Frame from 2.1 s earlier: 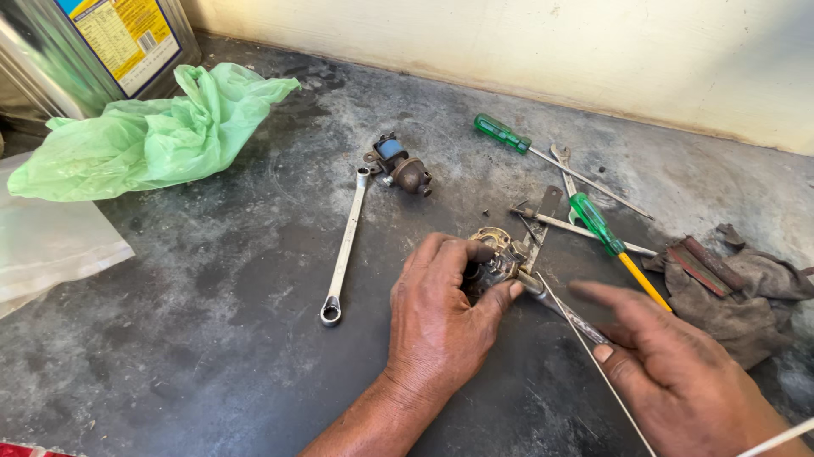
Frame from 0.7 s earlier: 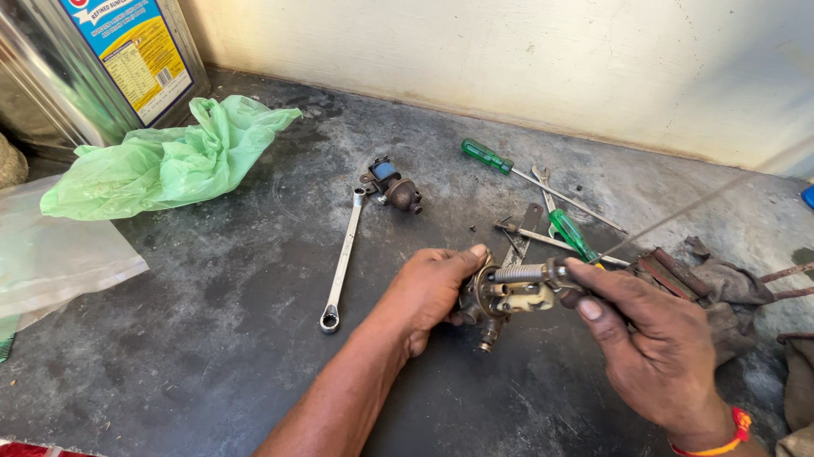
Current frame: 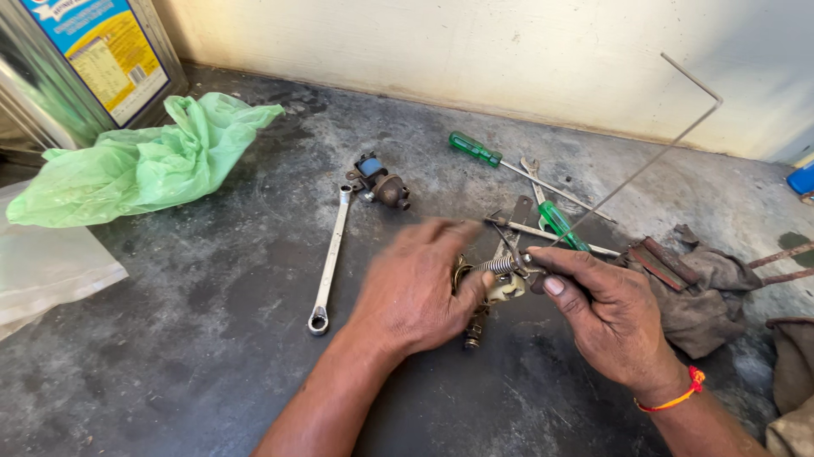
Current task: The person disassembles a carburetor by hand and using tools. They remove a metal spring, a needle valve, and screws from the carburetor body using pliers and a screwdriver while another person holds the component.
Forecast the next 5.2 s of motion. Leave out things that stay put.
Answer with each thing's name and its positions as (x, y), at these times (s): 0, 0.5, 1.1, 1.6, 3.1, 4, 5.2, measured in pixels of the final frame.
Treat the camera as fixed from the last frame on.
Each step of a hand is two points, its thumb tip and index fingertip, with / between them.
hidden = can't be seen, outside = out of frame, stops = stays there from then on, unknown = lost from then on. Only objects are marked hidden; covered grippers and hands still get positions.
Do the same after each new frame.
carburetor with spring and bent wire rod: (490, 279) (501, 258) (516, 280) (497, 296) (505, 293) (502, 296) (492, 282)
dark offset ring spanner: (541, 277) (607, 285) (570, 381) (545, 333) (519, 409) (600, 289) (628, 348)
left hand: (499, 273)/(474, 224) (512, 277)/(503, 238) (520, 291)/(541, 242) (507, 310)/(488, 282) (510, 281)/(504, 263) (537, 316)/(501, 300) (526, 287)/(501, 266)
right hand: (549, 283)/(534, 253) (625, 257)/(584, 260) (592, 326)/(556, 336) (539, 341)/(526, 338) (548, 344)/(508, 351) (611, 309)/(642, 279) (756, 443)/(774, 397)

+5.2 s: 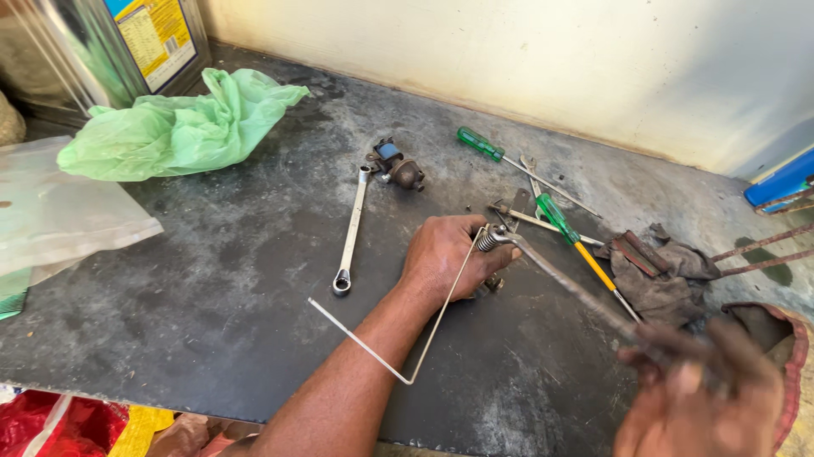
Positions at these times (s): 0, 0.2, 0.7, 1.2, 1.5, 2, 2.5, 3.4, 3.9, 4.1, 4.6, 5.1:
dark offset ring spanner: (598, 305) (571, 258) (496, 198) (341, 267) (565, 299) (521, 193) (394, 341) (504, 336) (506, 342) (505, 347) (540, 308) (530, 201)
right hand: (690, 370)/(704, 336) (640, 248)/(646, 233) (452, 86)/(464, 72) (315, 284)/(337, 263) (648, 357)/(659, 328) (516, 130)/(513, 138) (379, 342)/(375, 321) (482, 393)/(478, 311) (464, 391)/(469, 321) (438, 389)/(451, 328) (595, 352)/(541, 310) (537, 139)/(540, 147)

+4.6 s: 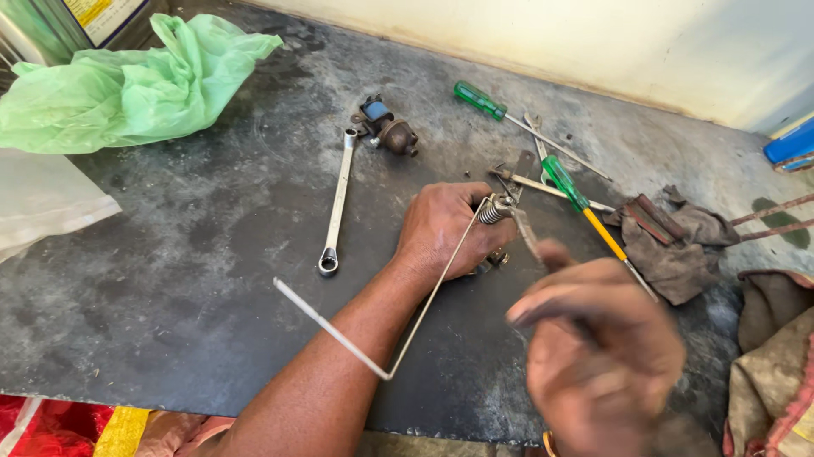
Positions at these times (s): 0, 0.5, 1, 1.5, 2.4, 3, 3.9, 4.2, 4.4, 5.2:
carburetor with spring and bent wire rod: (491, 218) (497, 233) (494, 229) (491, 224) (496, 228) (500, 231) (490, 221) (498, 229) stops
dark offset ring spanner: (566, 305) (538, 166) (330, 223) (622, 258) (618, 284) (487, 142) (604, 222) (508, 129) (498, 126) (606, 217)
left hand: (520, 228)/(499, 215) (522, 242)/(501, 230) (522, 230)/(507, 217) (519, 234)/(501, 219) (523, 239)/(498, 231) (517, 242)/(502, 233) (518, 230)/(504, 217) (524, 237)/(501, 227) (520, 241)/(504, 231) (524, 245)/(508, 237)
right hand: (641, 366)/(564, 304) (548, 93)/(551, 102) (306, 264)/(344, 234) (806, 303)/(769, 263) (776, 351)/(714, 312) (416, 19)/(423, 26) (781, 225)/(715, 204) (549, 20)/(514, 38) (575, 14)/(538, 21) (721, 204)/(695, 178)

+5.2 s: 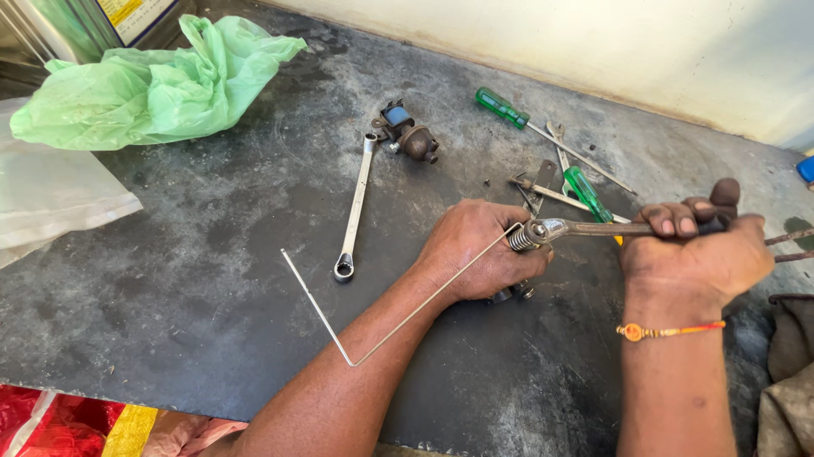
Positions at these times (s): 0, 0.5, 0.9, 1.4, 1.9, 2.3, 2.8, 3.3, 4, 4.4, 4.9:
carburetor with spring and bent wire rod: (519, 245) (522, 241) (520, 241) (530, 246) (516, 226) (508, 228) (520, 244) (508, 221) (511, 236) stops
dark offset ring spanner: (630, 230) (624, 228) (624, 244) (574, 170) (453, 369) (629, 262) (502, 140) (453, 372) (625, 300) (619, 341) (554, 349)
left hand: (547, 258)/(529, 249) (546, 254)/(533, 235) (550, 255)/(533, 241) (547, 265)/(530, 247) (536, 240)/(531, 225) (546, 248)/(526, 234) (542, 263)/(529, 245) (523, 243)/(515, 227) (549, 249)/(524, 214) (543, 252)/(525, 235) (541, 254)/(527, 241)
right hand: (754, 222)/(728, 193) (736, 231)/(687, 205) (691, 226)/(673, 216) (577, 86)/(551, 85) (389, 373)/(442, 340) (742, 304)/(699, 261) (446, 96)/(450, 98) (393, 386)/(456, 344) (581, 273)/(563, 257) (590, 337)/(603, 285) (516, 355)/(546, 285)

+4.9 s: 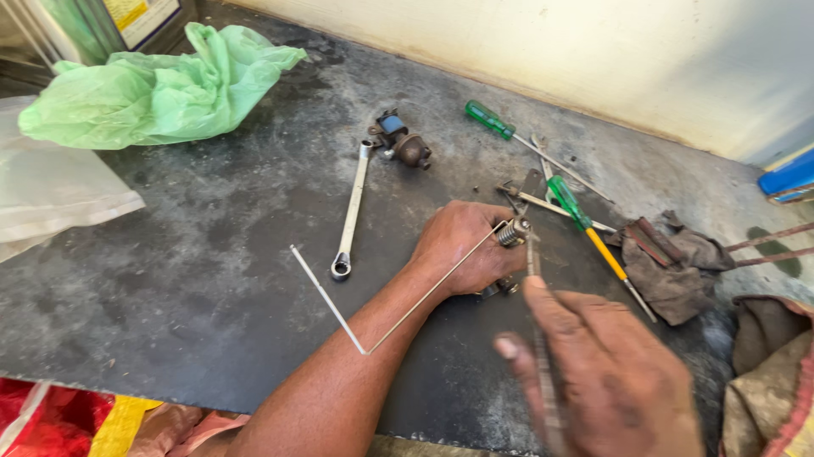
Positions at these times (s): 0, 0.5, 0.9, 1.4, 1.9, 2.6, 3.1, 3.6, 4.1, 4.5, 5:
carburetor with spring and bent wire rod: (506, 240) (505, 237) (508, 240) (509, 243) (505, 243) (495, 293) (512, 242) (507, 244) (496, 222) (507, 245) (505, 242)
dark offset ring spanner: (541, 336) (610, 302) (574, 180) (594, 195) (580, 192) (393, 177) (606, 303) (513, 176) (517, 343) (598, 241) (372, 201)
left hand: (528, 255)/(515, 244) (526, 251)/(511, 244) (525, 252)/(511, 242) (524, 255)/(509, 243) (523, 256)/(513, 239) (531, 258)/(527, 235) (527, 253)/(511, 239) (524, 257)/(514, 244) (529, 254)/(521, 236) (531, 256)/(521, 242) (380, 215)/(385, 213)
right hand: (506, 344)/(533, 279) (640, 306)/(605, 278) (584, 149)/(568, 147) (632, 168)/(597, 158) (616, 164)/(595, 171) (393, 217)/(448, 208) (654, 302)/(626, 273) (476, 134)/(481, 134) (476, 294)/(484, 294) (614, 218)/(591, 212) (381, 229)/(399, 195)

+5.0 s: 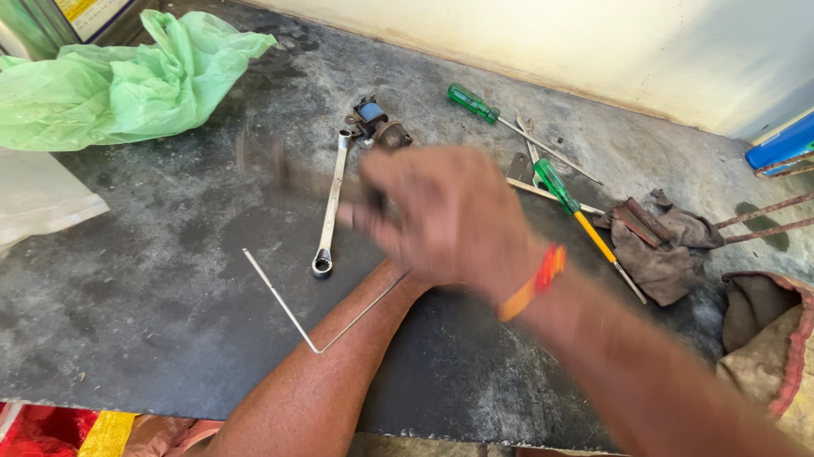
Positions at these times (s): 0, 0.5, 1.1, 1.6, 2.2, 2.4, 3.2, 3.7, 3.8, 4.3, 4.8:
carburetor with spring and bent wire rod: (493, 227) (491, 224) (493, 224) (494, 224) (493, 225) (493, 225) (490, 211) (491, 232) (487, 231) (487, 235) (486, 256)
dark offset ring spanner: (350, 190) (598, 243) (377, 236) (590, 217) (451, 327) (606, 297) (502, 340) (624, 291) (613, 289) (595, 208) (401, 136)
left hand: (361, 205)/(365, 203) (517, 238)/(508, 220) (512, 239)/(508, 215) (514, 237)/(509, 219) (510, 226)/(500, 224) (512, 237)/(502, 212) (514, 238)/(506, 210) (506, 281)/(508, 184) (489, 287)/(497, 184) (493, 287)/(486, 217) (509, 287)/(504, 205)
right hand: (360, 220)/(379, 184) (621, 228)/(595, 218) (396, 227)/(405, 210) (600, 202)/(572, 188) (409, 280)/(447, 260) (610, 275)/(579, 243) (463, 287)/(471, 285) (618, 292)/(598, 250) (610, 291)/(591, 251) (618, 203)/(594, 192) (396, 176)/(430, 160)

